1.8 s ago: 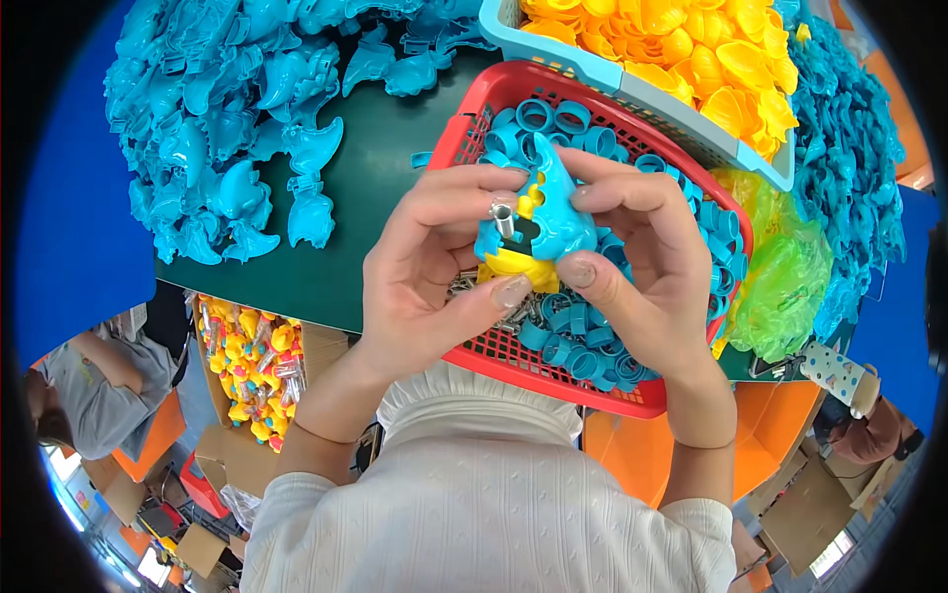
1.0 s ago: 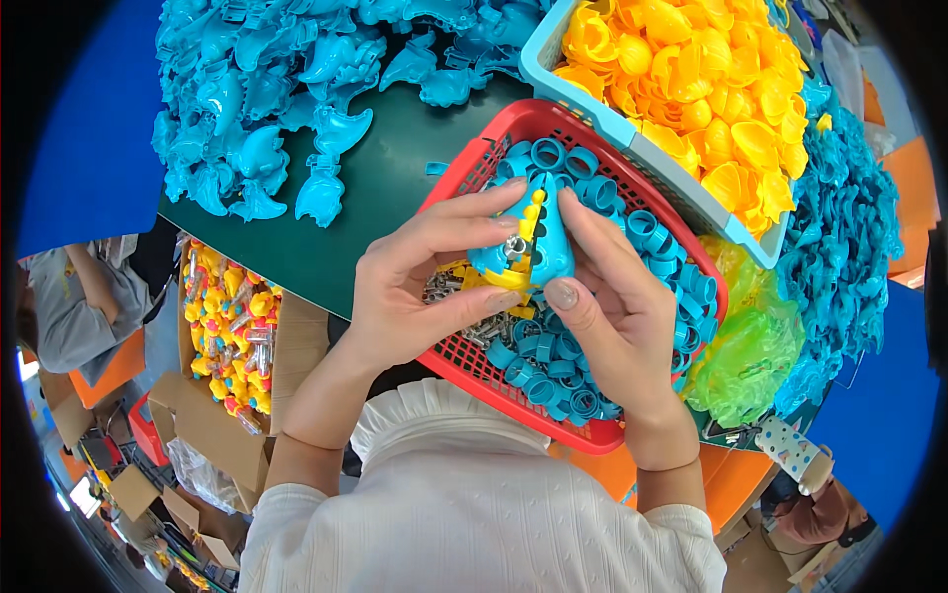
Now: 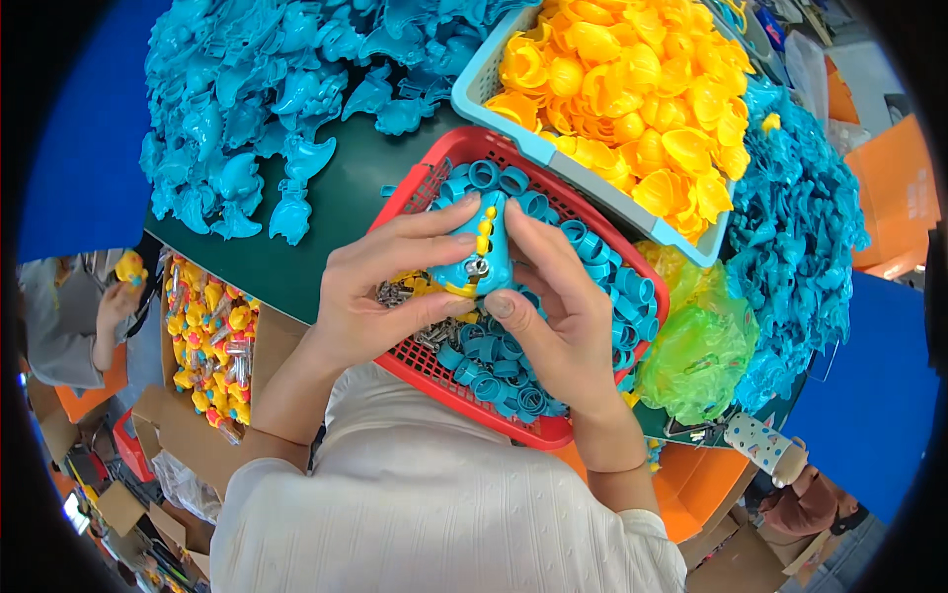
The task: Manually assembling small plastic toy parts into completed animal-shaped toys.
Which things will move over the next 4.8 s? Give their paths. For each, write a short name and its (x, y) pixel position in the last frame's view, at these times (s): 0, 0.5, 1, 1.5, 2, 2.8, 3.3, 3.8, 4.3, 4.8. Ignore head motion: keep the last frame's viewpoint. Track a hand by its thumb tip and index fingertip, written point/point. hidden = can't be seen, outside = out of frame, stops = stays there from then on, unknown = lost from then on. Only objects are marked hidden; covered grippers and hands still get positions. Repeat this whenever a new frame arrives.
blue and yellow dinosaur toy: (478, 252) (578, 243) (518, 269) (567, 248) (542, 261) (548, 265) (538, 262) (552, 257) (548, 276) (546, 283)
left hand: (458, 312)/(470, 250) (540, 304)/(595, 205) (528, 319)/(559, 216) (523, 303)/(566, 203) (522, 341)/(558, 194) (525, 325)/(563, 200) (518, 341)/(528, 213) (517, 343)/(536, 215) (515, 323)/(551, 224) (516, 344)/(553, 229)
right hand: (488, 302)/(509, 216) (578, 278)/(626, 197) (556, 292)/(577, 258) (554, 298)/(625, 228) (520, 343)/(596, 243) (522, 326)/(594, 250) (525, 327)/(591, 256) (533, 328)/(599, 252) (518, 329)/(588, 248) (516, 338)/(586, 252)

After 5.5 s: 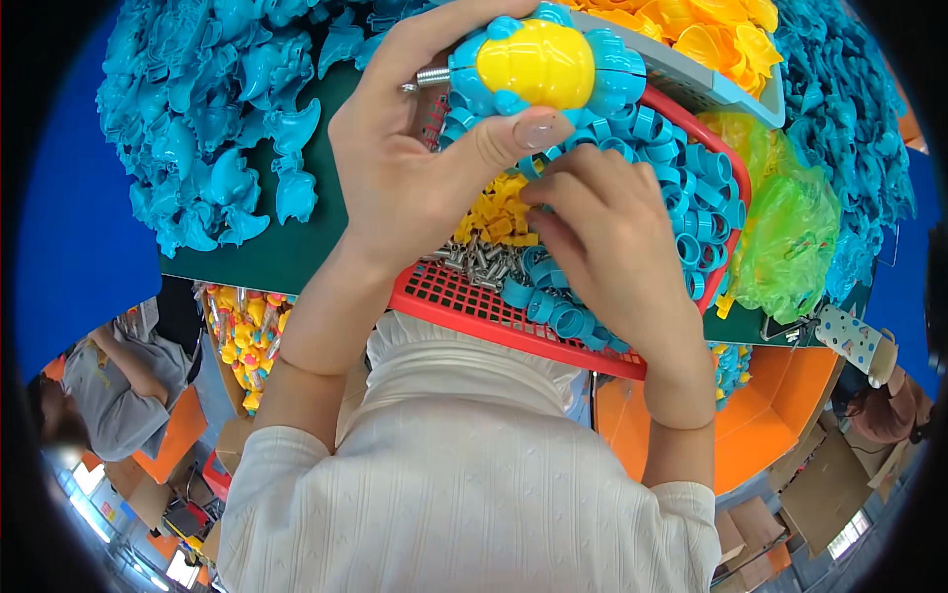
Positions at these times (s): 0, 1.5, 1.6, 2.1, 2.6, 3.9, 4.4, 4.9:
blue and yellow dinosaur toy: (542, 65) (540, 92) (552, 103) (571, 103) (565, 90) hidden hidden hidden
blue plastic ring: hidden (639, 118) (631, 129) (664, 113) (647, 96) hidden hidden hidden
left hand: (554, 144)/(505, 15) (545, 146)/(517, 30) (552, 157)/(526, 38) (567, 133)/(540, 46) (580, 151)/(534, 27) (544, 157)/(559, 144) (497, 110)/(508, 116) (450, 83)/(466, 84)
right hand: (548, 216)/(546, 192) (630, 160)/(653, 94) (626, 169)/(651, 98) (604, 163)/(659, 72) (588, 159)/(648, 58) (732, 353)/(736, 344) (688, 344)/(694, 318) (654, 329)/(664, 304)

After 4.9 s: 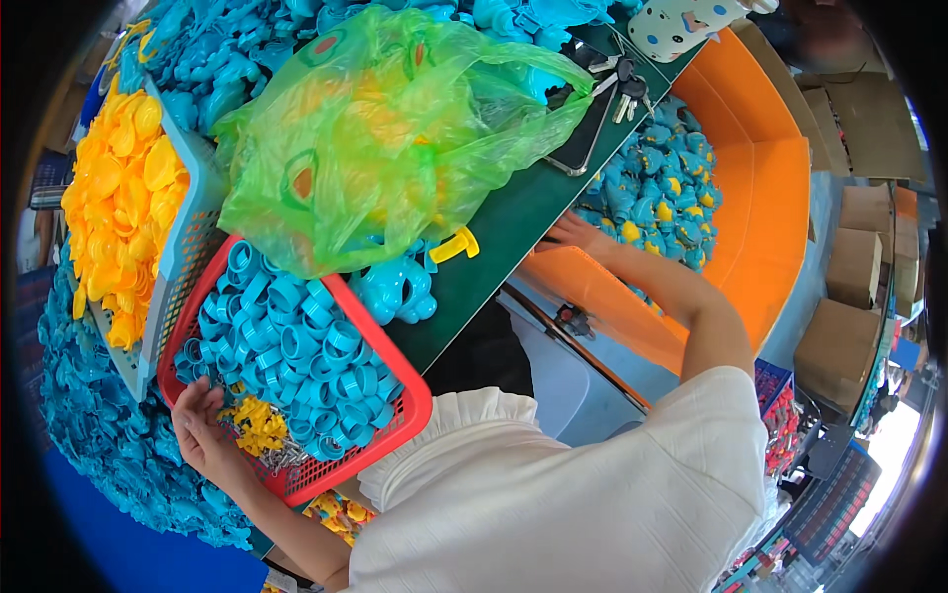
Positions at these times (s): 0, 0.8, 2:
left hand: (183, 410)/(195, 384) (169, 429)/(180, 402) (181, 480)/(194, 437)
right hand: (564, 247)/(539, 225) (620, 257)/(602, 240) unknown

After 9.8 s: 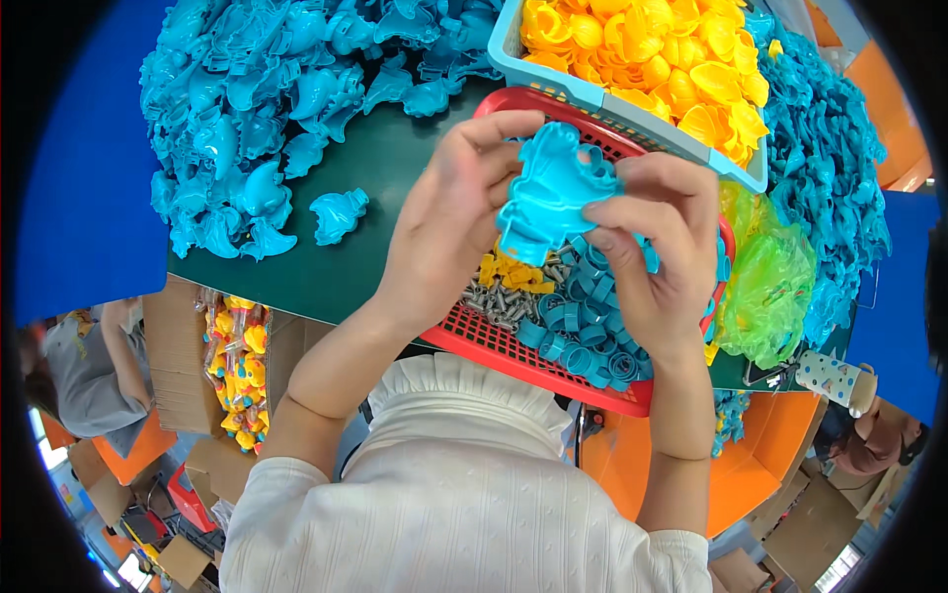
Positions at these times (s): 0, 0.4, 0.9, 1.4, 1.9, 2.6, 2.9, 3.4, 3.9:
blue toy body half shell: (554, 190) (495, 155) (474, 212) (490, 229) (488, 240) (488, 242) (486, 246) (485, 231) (487, 215)
small metal tube: hidden hidden hidden (557, 261) (531, 273) (539, 274) (531, 276) (550, 219) (542, 169)
left hand: (509, 184)/(522, 119) (450, 128)/(480, 95) (460, 176)/(474, 142) (472, 189)/(503, 189) (467, 207)/(492, 201) (478, 215)/(491, 197) (470, 226)/(483, 205) (483, 226)/(477, 177) (516, 249)/(470, 162)
right hand: (587, 231)/(590, 217) (572, 272)/(582, 251) (520, 317)/(511, 300) (573, 281)/(576, 266) (539, 293)/(550, 282) (542, 291)/(562, 285) (531, 296)/(554, 288) (584, 250)/(602, 228) (538, 284)/(543, 263)

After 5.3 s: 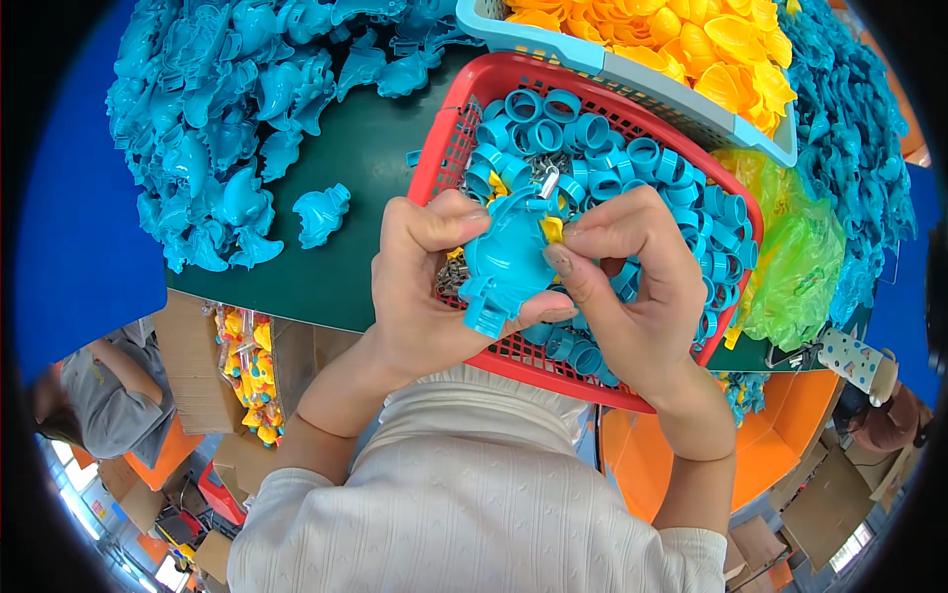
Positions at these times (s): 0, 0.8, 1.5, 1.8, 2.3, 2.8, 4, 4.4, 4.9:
blue toy body half shell: (508, 259) (508, 272) (479, 205) (509, 220) (516, 265) (513, 266) (513, 268) (507, 258) (512, 235)
small metal tube: (550, 182) (566, 209) (558, 176) (590, 206) hidden hidden hidden hidden (575, 159)
small yellow spine piece: (552, 230) (555, 253) (533, 229) (554, 247) (566, 286) (554, 305) (552, 306) (546, 286) (576, 205)
yellow belly shell: hidden hidden hidden (739, 69) (554, 214) (546, 223) (529, 223) (512, 216) (510, 208)
left hand: (560, 330)/(476, 230) (546, 339)/(486, 245) (487, 235)/(470, 153) (506, 265)/(490, 159) (523, 329)/(513, 206) (507, 301)/(485, 215) (507, 287)/(492, 203) (498, 272)/(478, 195) (524, 298)/(488, 167)
right hand: (559, 260)/(574, 252) (550, 283)/(580, 263) (748, 99)/(745, 84) (740, 69)/(737, 53) (596, 211)/(595, 181) (570, 231)/(591, 224) (574, 228)/(582, 227) (564, 241)/(566, 222) (561, 239)/(566, 189)

